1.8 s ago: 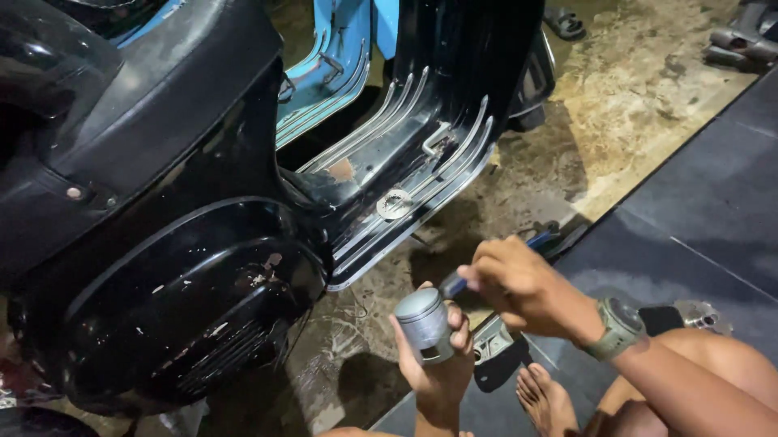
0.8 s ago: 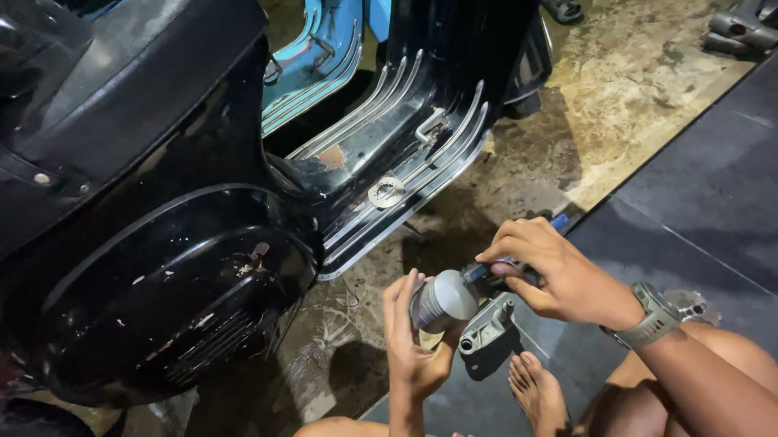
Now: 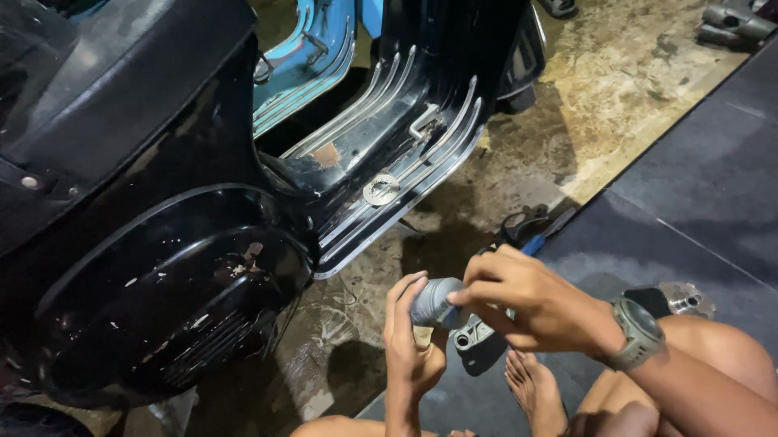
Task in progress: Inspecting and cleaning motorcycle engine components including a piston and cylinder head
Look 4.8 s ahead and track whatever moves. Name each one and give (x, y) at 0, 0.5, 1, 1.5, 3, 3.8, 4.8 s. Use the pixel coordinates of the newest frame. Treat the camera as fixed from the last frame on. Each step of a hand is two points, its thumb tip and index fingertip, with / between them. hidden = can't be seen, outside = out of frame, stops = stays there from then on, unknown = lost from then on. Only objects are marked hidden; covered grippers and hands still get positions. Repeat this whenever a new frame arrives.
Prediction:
silver metal piston: (435, 303) (432, 304) (439, 306) (443, 306) (447, 312) stops
blue-handled cleaning brush: (513, 262) (506, 254) (511, 248) (507, 248) (492, 258) (497, 253) (495, 250)
left hand: (439, 321)/(426, 281) (434, 320)/(426, 280) (443, 323)/(426, 282) (456, 326)/(434, 279) (441, 344)/(440, 278) stops
right hand: (473, 305)/(453, 305) (467, 304)/(443, 300) (497, 270)/(457, 268) (471, 287)/(450, 290) (470, 292)/(447, 289) (471, 290)/(447, 292) (471, 296)/(446, 300)

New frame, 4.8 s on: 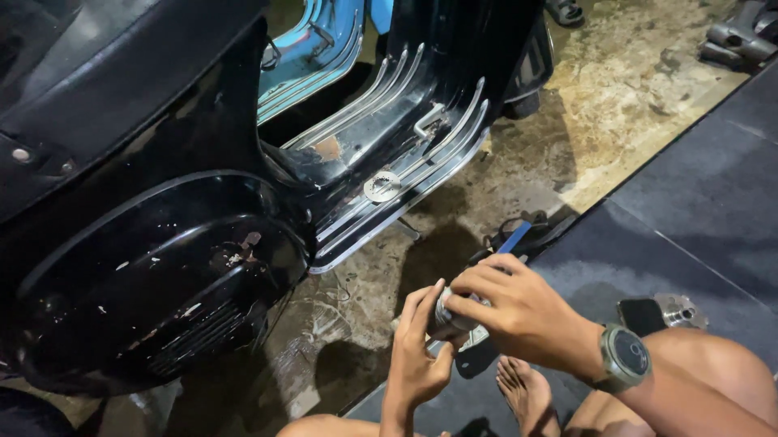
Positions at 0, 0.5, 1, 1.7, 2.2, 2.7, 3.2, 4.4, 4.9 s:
silver metal piston: (449, 314) (451, 314) (450, 315) (446, 317) (443, 316) (438, 310) (434, 314) (432, 314) (428, 316)
blue-handled cleaning brush: (502, 252) (505, 251) (501, 248) (506, 256) (500, 255) (491, 272) (494, 263) (492, 273) (503, 262)
left hand: (445, 341)/(445, 280) (449, 339)/(444, 283) (453, 336)/(442, 286) (447, 338)/(440, 287) (449, 334)/(435, 287) (432, 343)/(434, 286) (452, 338)/(431, 286) (435, 340)/(426, 288) (445, 341)/(421, 287)
right hand: (476, 297)/(450, 301) (474, 295)/(451, 292) (466, 288)/(455, 286) (467, 302)/(451, 299) (463, 311)/(446, 296) (463, 350)/(438, 329) (455, 328)/(441, 311) (460, 354)/(439, 332) (471, 336)/(447, 311)

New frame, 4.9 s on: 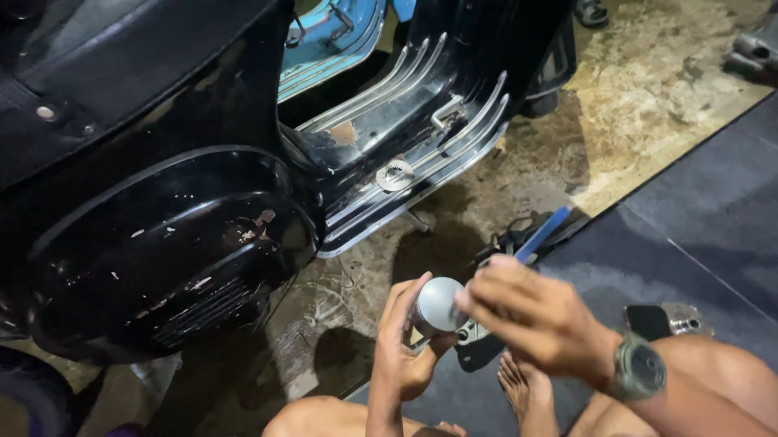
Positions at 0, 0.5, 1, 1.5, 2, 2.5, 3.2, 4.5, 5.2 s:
blue-handled cleaning brush: (523, 254) (520, 251) (515, 261) (510, 272) (520, 261) (527, 251) (525, 252) (521, 266) (522, 256)
right hand: (486, 326)/(463, 300) (491, 323)/(461, 295) (484, 335)/(455, 312) (479, 350)/(453, 327) (486, 330)/(457, 307) (490, 317)/(467, 293) (495, 310)/(465, 287) (486, 335)/(456, 308) (483, 320)/(461, 292)

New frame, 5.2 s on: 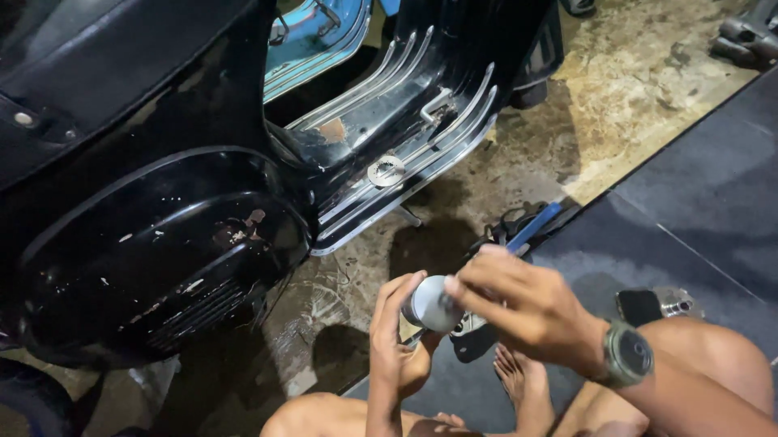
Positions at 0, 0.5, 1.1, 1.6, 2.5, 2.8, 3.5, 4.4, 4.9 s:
silver metal piston: (432, 305) (432, 304) (437, 306) (437, 307) (443, 314) (456, 316) (454, 316) (450, 314) (447, 316)
blue-handled cleaning brush: (512, 246) (503, 262) (510, 253) (503, 263) (506, 259) (513, 248) (519, 250) (521, 262) (524, 266)
left hand: (445, 320)/(423, 277) (442, 319)/(424, 277) (447, 323)/(432, 280) (451, 322)/(437, 281) (439, 333)/(446, 283) (445, 330)/(447, 286) (447, 329)/(444, 287) (432, 337)/(441, 285) (437, 335)/(440, 288)
right hand: (475, 311)/(452, 284) (466, 335)/(444, 312) (471, 317)/(452, 295) (473, 335)/(447, 310) (468, 329)/(446, 305) (467, 315)/(446, 295) (479, 313)/(452, 289) (490, 293)/(453, 284) (484, 290)/(455, 278)

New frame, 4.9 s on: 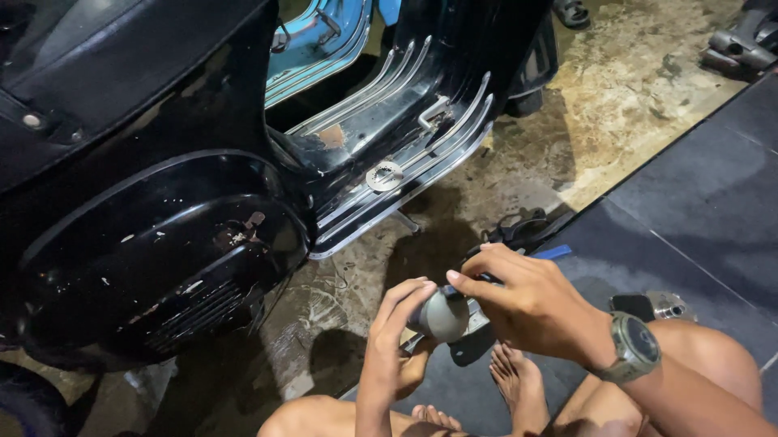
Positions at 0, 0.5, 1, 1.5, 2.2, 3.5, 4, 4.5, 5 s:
silver metal piston: (441, 316) (440, 315) (422, 300) (444, 318) (445, 315) (423, 302) (415, 302) (423, 305) (424, 311)
blue-handled cleaning brush: (515, 266) (508, 270) (506, 277) (516, 272) (512, 281) (512, 270) (508, 287) (519, 308) (529, 298)
left hand: (432, 335)/(435, 288) (434, 336)/(433, 287) (441, 321)/(414, 273) (450, 335)/(445, 287) (443, 339)/(447, 283) (442, 327)/(412, 276) (444, 327)/(401, 275) (442, 327)/(404, 280) (448, 326)/(407, 282)
right hand: (478, 289)/(449, 277) (475, 289)/(446, 276) (477, 299)/(441, 289) (479, 307)/(442, 293) (472, 327)/(440, 314) (477, 301)/(446, 283) (463, 308)/(436, 301) (477, 342)/(438, 329) (492, 321)/(458, 302)

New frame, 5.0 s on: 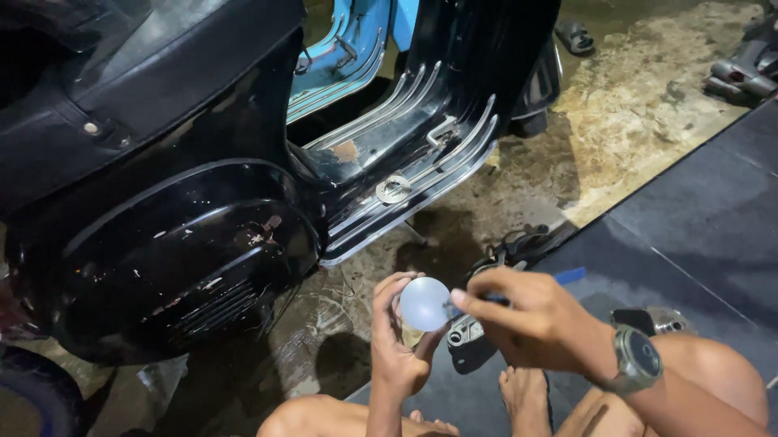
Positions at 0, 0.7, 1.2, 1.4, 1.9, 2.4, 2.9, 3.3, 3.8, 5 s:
silver metal piston: (424, 305) (426, 300) (432, 305) (436, 307) (433, 308) (437, 310) (431, 314) (431, 364) (453, 374) (495, 388)
blue-handled cleaning brush: (518, 291) (508, 281) (521, 280) (512, 284) (504, 271) (485, 248) (502, 244) (535, 309) (536, 329) (533, 352)
left hand: (446, 319)/(409, 278) (434, 316)/(409, 281) (435, 317)/(422, 285) (431, 323)/(428, 287) (432, 320)/(424, 294) (441, 320)/(429, 290) (437, 329)/(419, 285) (430, 374)/(432, 315) (465, 401)/(439, 347) (479, 407)/(485, 360)
right hand: (485, 313)/(454, 293) (473, 295)/(450, 281) (481, 289)/(450, 270) (474, 290)/(440, 271) (468, 286)/(437, 270) (462, 279)/(433, 285) (472, 290)/(436, 293) (475, 372)/(449, 369) (480, 369)/(472, 363) (517, 367)/(499, 351)

